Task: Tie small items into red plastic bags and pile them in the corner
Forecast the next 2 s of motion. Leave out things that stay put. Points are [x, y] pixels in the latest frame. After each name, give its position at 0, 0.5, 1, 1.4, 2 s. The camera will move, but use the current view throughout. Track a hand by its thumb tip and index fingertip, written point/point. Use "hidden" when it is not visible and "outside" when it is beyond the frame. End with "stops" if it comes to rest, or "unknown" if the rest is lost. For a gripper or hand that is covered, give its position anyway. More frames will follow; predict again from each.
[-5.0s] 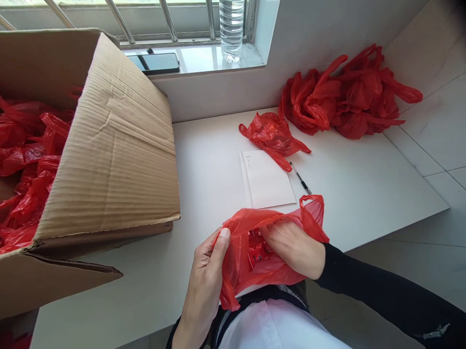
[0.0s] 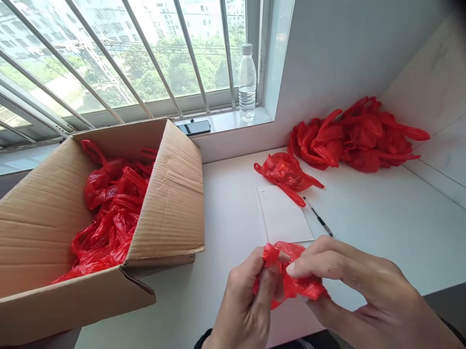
red plastic bag of small packets: [288, 271] [256, 273] [256, 284] [263, 283] [260, 271]
right hand: [309, 285]/[296, 285] [287, 278]/[271, 261] [271, 265]/[254, 249] [265, 259]/[256, 259] [285, 275]/[283, 273]

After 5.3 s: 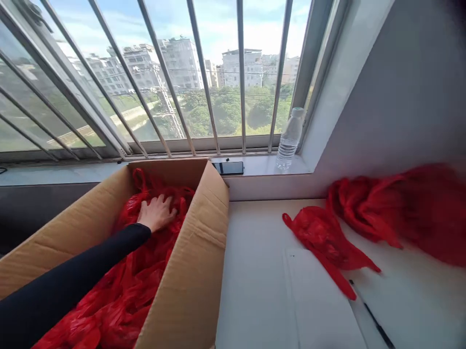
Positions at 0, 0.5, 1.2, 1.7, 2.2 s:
red plastic bag of small packets: [151, 209] [160, 215] stops
red plastic bag of small packets: [320, 236] [320, 236] [349, 249] outside outside

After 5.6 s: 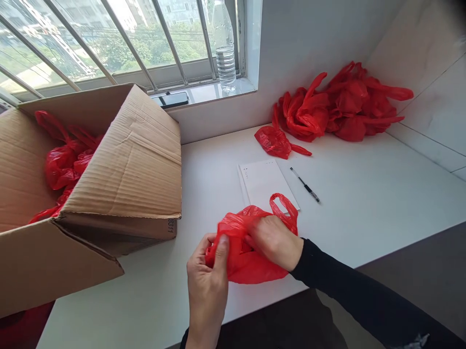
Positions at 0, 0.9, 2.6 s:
red plastic bag of small packets: [246, 250] [240, 255] [250, 261]
left hand: [233, 239]/[233, 243] [188, 245]/[204, 241] [207, 255]/[212, 257]
right hand: [251, 233]/[254, 245] [267, 238]/[256, 244] [279, 243]/[265, 244]

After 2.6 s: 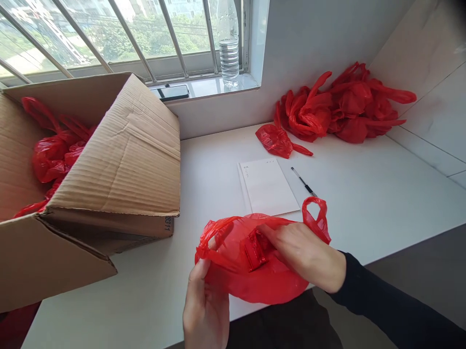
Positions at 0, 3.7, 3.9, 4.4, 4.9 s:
red plastic bag of small packets: [251, 262] hidden [261, 276] [243, 265] [250, 263]

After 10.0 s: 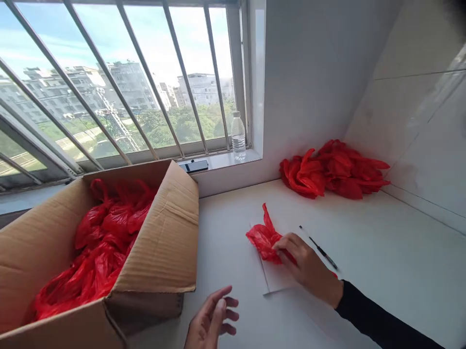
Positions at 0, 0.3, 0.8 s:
small red plastic bag: [267, 240] [269, 329] [262, 322]
right hand: [281, 246]/[274, 247] [292, 316]/[280, 309] [300, 296]/[294, 298]

